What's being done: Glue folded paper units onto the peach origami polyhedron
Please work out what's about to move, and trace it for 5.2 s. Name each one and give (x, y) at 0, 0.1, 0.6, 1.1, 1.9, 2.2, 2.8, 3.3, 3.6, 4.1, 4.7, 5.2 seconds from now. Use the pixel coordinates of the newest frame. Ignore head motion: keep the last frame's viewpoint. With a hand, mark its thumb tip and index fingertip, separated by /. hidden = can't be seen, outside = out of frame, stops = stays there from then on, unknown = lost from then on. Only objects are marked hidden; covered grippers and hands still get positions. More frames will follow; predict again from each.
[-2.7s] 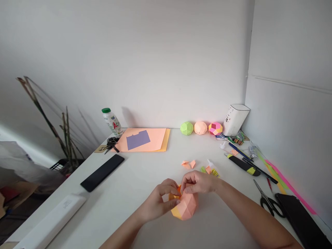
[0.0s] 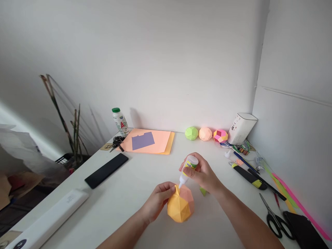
small glue bottle with yellow label: (188, 169) (188, 169) (185, 172) (185, 172) (185, 173) (185, 172) (185, 174) (184, 173) (186, 170) (185, 170) (186, 173) (185, 176)
right hand: (183, 168)/(187, 165) (182, 170)/(185, 165) (178, 183)/(181, 171) (177, 184)/(181, 171) (178, 185)/(181, 172) (178, 184)/(181, 172) (178, 186)/(181, 174) (179, 177)/(182, 170) (181, 165)/(183, 164) (180, 169)/(182, 165) (180, 182)/(181, 172) (180, 181)/(181, 172)

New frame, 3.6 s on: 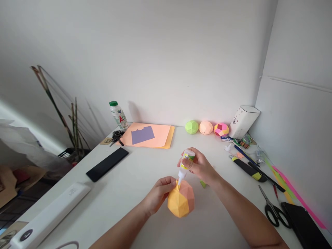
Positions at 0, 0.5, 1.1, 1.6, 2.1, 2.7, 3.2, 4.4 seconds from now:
peach and orange origami polyhedron: (181, 199) (181, 201) (182, 201) (181, 199) (180, 196) (182, 204) (183, 208) (183, 209)
small glue bottle with yellow label: (186, 163) (185, 164) (186, 167) (185, 170) (202, 155) (214, 165) stops
left hand: (179, 181)/(177, 189) (179, 183)/(177, 191) (178, 181)/(177, 188) (177, 181)/(176, 189) (178, 185)/(177, 194) (180, 196)/(177, 205) (179, 199)/(177, 208) (177, 204)/(180, 215)
right hand: (181, 159)/(183, 157) (181, 163)/(182, 159) (180, 176)/(182, 165) (180, 175)/(181, 166) (204, 150)/(205, 155) (207, 166)/(211, 169) (188, 203)/(182, 185) (189, 209)/(179, 190)

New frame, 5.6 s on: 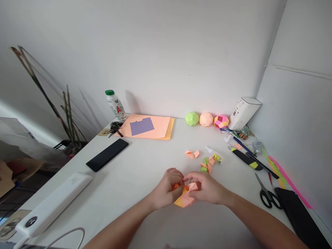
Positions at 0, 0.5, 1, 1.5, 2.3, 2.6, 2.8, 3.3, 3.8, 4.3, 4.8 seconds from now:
peach and orange origami polyhedron: (185, 193) (185, 193) (185, 194) (186, 192) (186, 186) stops
left hand: (179, 187)/(179, 193) (178, 188)/(178, 194) (182, 189)/(180, 196) (184, 197)/(182, 199) (181, 196)/(185, 199) (180, 198)/(185, 199) (181, 197)/(184, 198) (182, 193)/(182, 196) stops
right hand: (192, 194)/(183, 184) (192, 195)/(183, 185) (192, 195)/(184, 186) (193, 196)/(185, 189) (194, 188)/(192, 198) (193, 189)/(193, 200) (191, 189)/(191, 200) (190, 189)/(193, 200) (194, 189)/(194, 196) (193, 189)/(193, 196) (192, 188)/(193, 197)

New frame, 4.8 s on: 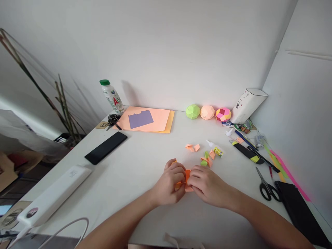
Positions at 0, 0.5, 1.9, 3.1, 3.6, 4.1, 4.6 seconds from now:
left hand: (181, 186)/(181, 189) (182, 184)/(183, 188) (192, 180)/(183, 190) (192, 182)/(183, 188) (189, 189)/(182, 191) (190, 185)/(186, 190) (190, 183)/(183, 189)
right hand: (192, 182)/(193, 191) (192, 181)/(188, 184) (191, 177)/(186, 163) (193, 182)/(190, 179) (190, 185)/(193, 183) (191, 186)/(192, 182) (191, 185)/(189, 182)

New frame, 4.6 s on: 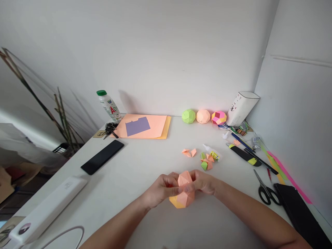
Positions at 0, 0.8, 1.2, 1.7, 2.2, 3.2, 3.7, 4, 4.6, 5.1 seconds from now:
peach and orange origami polyhedron: (183, 190) (182, 191) (182, 190) (182, 192) (181, 183) (185, 192) (186, 194) (185, 199) (185, 203) (184, 206)
left hand: (184, 190)/(178, 196) (183, 187)/(179, 195) (183, 183)/(182, 184) (183, 189)/(177, 192) (179, 180)/(180, 184) (184, 189)/(185, 192) (180, 184)/(179, 191) (182, 185)/(178, 192) (183, 190)/(175, 196) (183, 187)/(172, 196)
right hand: (185, 192)/(184, 188) (185, 190)/(183, 187) (185, 191)/(185, 188) (184, 190)/(179, 186) (191, 165)/(186, 172) (188, 176)/(186, 171) (188, 176)/(186, 176) (184, 183)/(185, 184) (182, 189)/(184, 189) (182, 189)/(185, 190)

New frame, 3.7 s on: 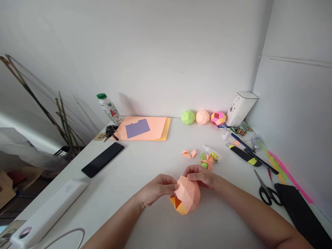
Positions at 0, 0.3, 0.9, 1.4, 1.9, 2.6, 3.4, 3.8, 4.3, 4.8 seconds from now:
peach and orange origami polyhedron: (186, 195) (185, 200) (185, 204) (185, 207) (187, 187) (179, 168) (187, 178) (187, 181) (185, 184) (187, 185)
left hand: (180, 185)/(179, 192) (181, 186)/(178, 194) (182, 192)/(175, 198) (183, 189)/(173, 197) (168, 164)/(174, 168) (166, 161)/(182, 163) (175, 171)/(182, 170) (177, 179)/(179, 163) (183, 190)/(179, 187) (182, 184)/(182, 189)
right hand: (188, 177)/(186, 178) (184, 184)/(185, 185) (182, 190)/(184, 191) (182, 190)/(185, 191) (189, 171)/(192, 175) (190, 169)/(188, 174) (187, 174)/(187, 178) (189, 187)/(190, 188) (190, 185)/(190, 189) (190, 171)/(188, 173)

